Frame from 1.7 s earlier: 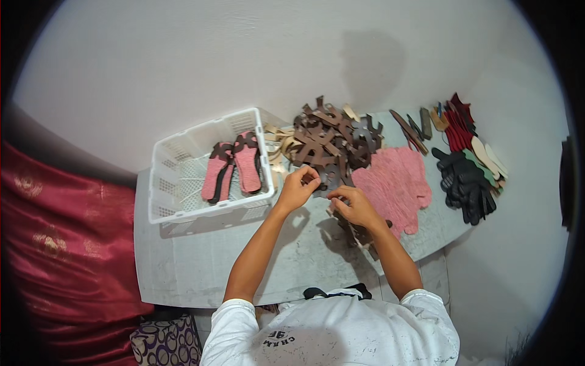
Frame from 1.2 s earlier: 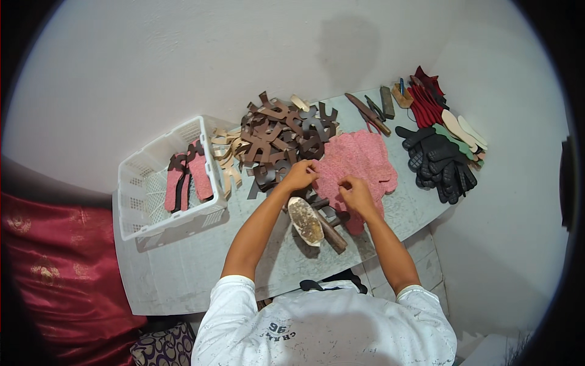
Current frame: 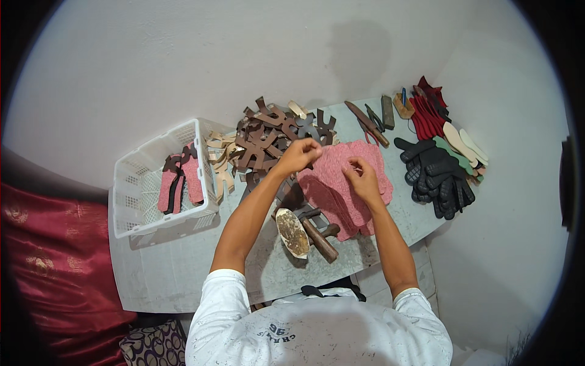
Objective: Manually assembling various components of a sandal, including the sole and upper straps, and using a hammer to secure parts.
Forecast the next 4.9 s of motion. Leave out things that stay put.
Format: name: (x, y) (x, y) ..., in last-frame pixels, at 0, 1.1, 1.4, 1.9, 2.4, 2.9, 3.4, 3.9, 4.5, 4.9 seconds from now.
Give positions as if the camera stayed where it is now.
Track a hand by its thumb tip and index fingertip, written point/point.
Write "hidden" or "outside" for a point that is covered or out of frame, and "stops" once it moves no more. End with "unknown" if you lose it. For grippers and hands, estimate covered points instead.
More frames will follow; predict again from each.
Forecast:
pink insole: (324, 190) (262, 186) (265, 185) (264, 185) (258, 190) (293, 213) (305, 229) (306, 239) (303, 243) (303, 246)
brown H-shaped strap: hidden hidden hidden (285, 128) (298, 143) (316, 163) (314, 200) (311, 207) (307, 213) (306, 217)
left hand: (321, 154)/(320, 155) (267, 170)/(274, 164) (270, 169)/(279, 165) (268, 170)/(278, 168) (261, 174)/(273, 170) (309, 200)/(316, 199) (322, 211)/(327, 212) (317, 213)/(326, 216) (313, 217)/(325, 224) (313, 222)/(323, 225)
right hand: (344, 169)/(348, 163) (287, 204)/(288, 205) (290, 145)/(290, 145) (280, 113)/(285, 120) (306, 137)/(307, 131) (339, 156)/(332, 138) (329, 193)/(328, 184) (325, 197)/(329, 188) (322, 197)/(328, 194) (323, 205)/(328, 187)

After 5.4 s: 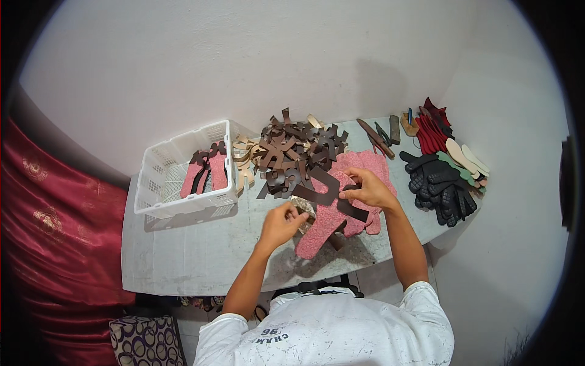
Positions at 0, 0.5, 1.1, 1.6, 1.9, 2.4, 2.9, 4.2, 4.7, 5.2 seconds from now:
pink insole: (326, 218) (330, 244) (324, 247) (324, 242) (325, 244) (316, 224) (322, 226) (339, 233) (331, 211) (333, 216)
brown H-shaped strap: (329, 195) (329, 219) (322, 220) (324, 218) (325, 220) (312, 203) (319, 203) (331, 213) (319, 195) (319, 197)
left hand: (309, 217)/(301, 218) (317, 214)/(310, 195) (307, 215)/(303, 198) (316, 211)/(311, 203) (320, 212)/(320, 210) (306, 196)/(304, 196) (313, 194)/(311, 194) (329, 204)/(324, 199) (314, 191)/(310, 184) (315, 193)/(312, 185)
right hand: (342, 195)/(342, 176) (337, 219)/(329, 203) (329, 225)/(319, 203) (328, 219)/(322, 197) (330, 221)/(325, 198) (325, 195)/(333, 177) (331, 196)/(331, 186) (339, 200)/(338, 191) (337, 206)/(343, 190) (339, 195)/(332, 200)

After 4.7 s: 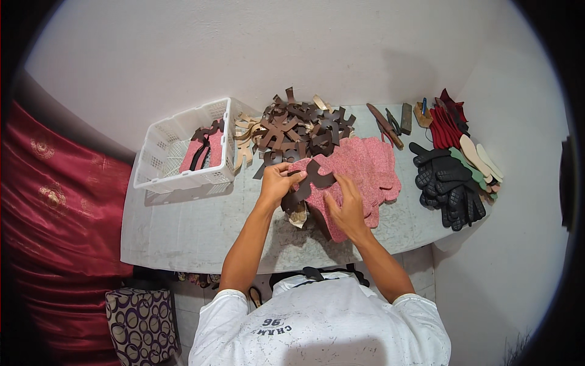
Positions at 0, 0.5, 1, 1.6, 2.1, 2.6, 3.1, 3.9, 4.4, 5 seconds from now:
pink insole: (322, 199) (324, 204) (325, 214) (322, 225) (319, 224) (320, 216) (319, 217) (318, 227) (323, 228) (322, 221)
brown H-shaped strap: (310, 180) (311, 182) (313, 191) (315, 202) (314, 199) (317, 188) (317, 186) (314, 200) (316, 202) (318, 197)
left hand: (305, 175)/(303, 168) (307, 177)/(305, 169) (311, 184)/(308, 179) (316, 196)/(310, 178) (314, 186)/(308, 178) (303, 203)/(296, 192) (309, 194)/(301, 176) (313, 191)/(312, 185) (315, 193)/(314, 189) (318, 191)/(315, 181)
right hand: (328, 193)/(337, 176) (332, 182)/(325, 186) (327, 195)/(323, 191) (328, 210)/(320, 196) (326, 205)/(321, 192) (329, 197)/(326, 184) (326, 195)/(323, 183) (323, 209)/(318, 196) stops

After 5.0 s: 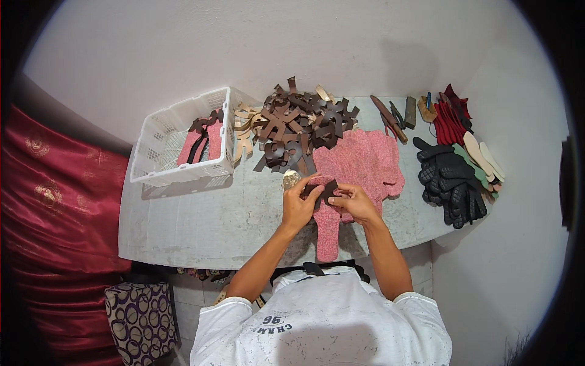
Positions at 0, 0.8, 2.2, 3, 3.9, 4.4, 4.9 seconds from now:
pink insole: (326, 218) (322, 213) (330, 183) (324, 208) (302, 204) (299, 206) (301, 210)
brown H-shaped strap: (323, 192) (321, 187) (312, 175) (311, 196) (302, 182) stops
left hand: (323, 187)/(320, 176) (319, 180)/(303, 175) (304, 175)/(301, 171) (309, 184)/(302, 176) (306, 176)/(301, 163) (305, 175)/(303, 166) (306, 178)/(304, 169)
right hand: (330, 201)/(326, 190) (329, 198)/(325, 183) (321, 200)/(314, 182) (320, 198)/(328, 179) (304, 186)/(315, 179) (301, 187)/(309, 184) (302, 190)/(310, 182)

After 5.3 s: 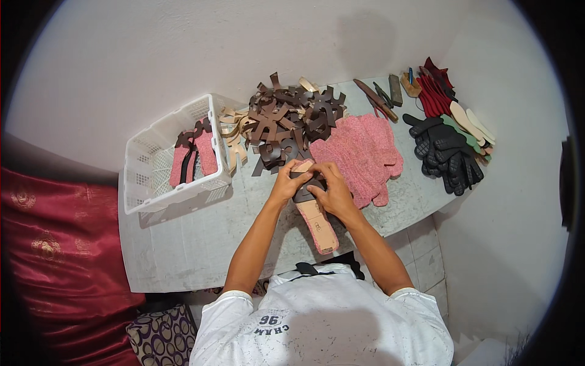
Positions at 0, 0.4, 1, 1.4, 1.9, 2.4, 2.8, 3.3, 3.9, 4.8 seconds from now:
pink insole: (313, 208) (312, 207) (316, 209) (315, 208) (311, 210) (300, 215) (301, 215) (310, 209) (313, 209) (315, 202)
brown H-shaped strap: (306, 186) (306, 185) (310, 185) (309, 186) (305, 189) (293, 195) (294, 194) (305, 186) (303, 186) hidden
black rubber outsole: hidden hidden hidden hidden (450, 139) (446, 142) (448, 144) (415, 152) (312, 183) (303, 194)
left hand: (313, 173)/(308, 166) (313, 171)/(307, 168) (310, 183)/(310, 176) (309, 191)/(311, 178) (301, 193)/(300, 182) (291, 198)/(288, 188) (292, 198)/(289, 187) (303, 191)/(301, 180) (311, 188)/(310, 176) (310, 186)/(314, 167)
right hand: (312, 189)/(313, 165) (313, 189)/(315, 170) (314, 189)/(317, 171) (313, 190)/(315, 172) (330, 197)/(323, 174) (443, 147)/(447, 154) (441, 149)/(442, 155) (414, 147)/(405, 146) (322, 199)/(334, 171) (307, 217)/(312, 190)

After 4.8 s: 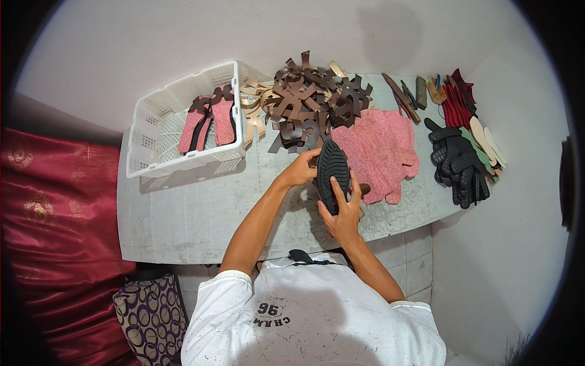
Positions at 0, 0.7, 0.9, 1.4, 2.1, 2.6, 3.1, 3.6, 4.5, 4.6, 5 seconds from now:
pink insole: (333, 190) (333, 186) (333, 190) (326, 194) (328, 194) (326, 195) (326, 194) (326, 193) (324, 198) stops
black rubber outsole: (334, 182) (334, 179) (334, 182) (335, 190) (337, 192) (333, 190) stops
wooden-handled hammer: hidden hidden hidden hidden (352, 174) (353, 201) (353, 199) (361, 189) (356, 193) (360, 185) (357, 192)
left hand: (330, 173)/(336, 154) (329, 149)/(336, 136) (332, 149)/(337, 141) (336, 161)/(334, 157) (340, 162)/(339, 157) (339, 161)/(338, 157) (339, 148)/(337, 159) (341, 151)/(339, 157) stops
right hand: (322, 204)/(333, 178) (323, 204)/(335, 178) (322, 203)/(333, 177) (342, 199)/(343, 182) (352, 183)/(355, 176) (349, 209)/(357, 192) (349, 208)/(355, 192) (354, 203)/(360, 196) (349, 200)/(357, 196) stops

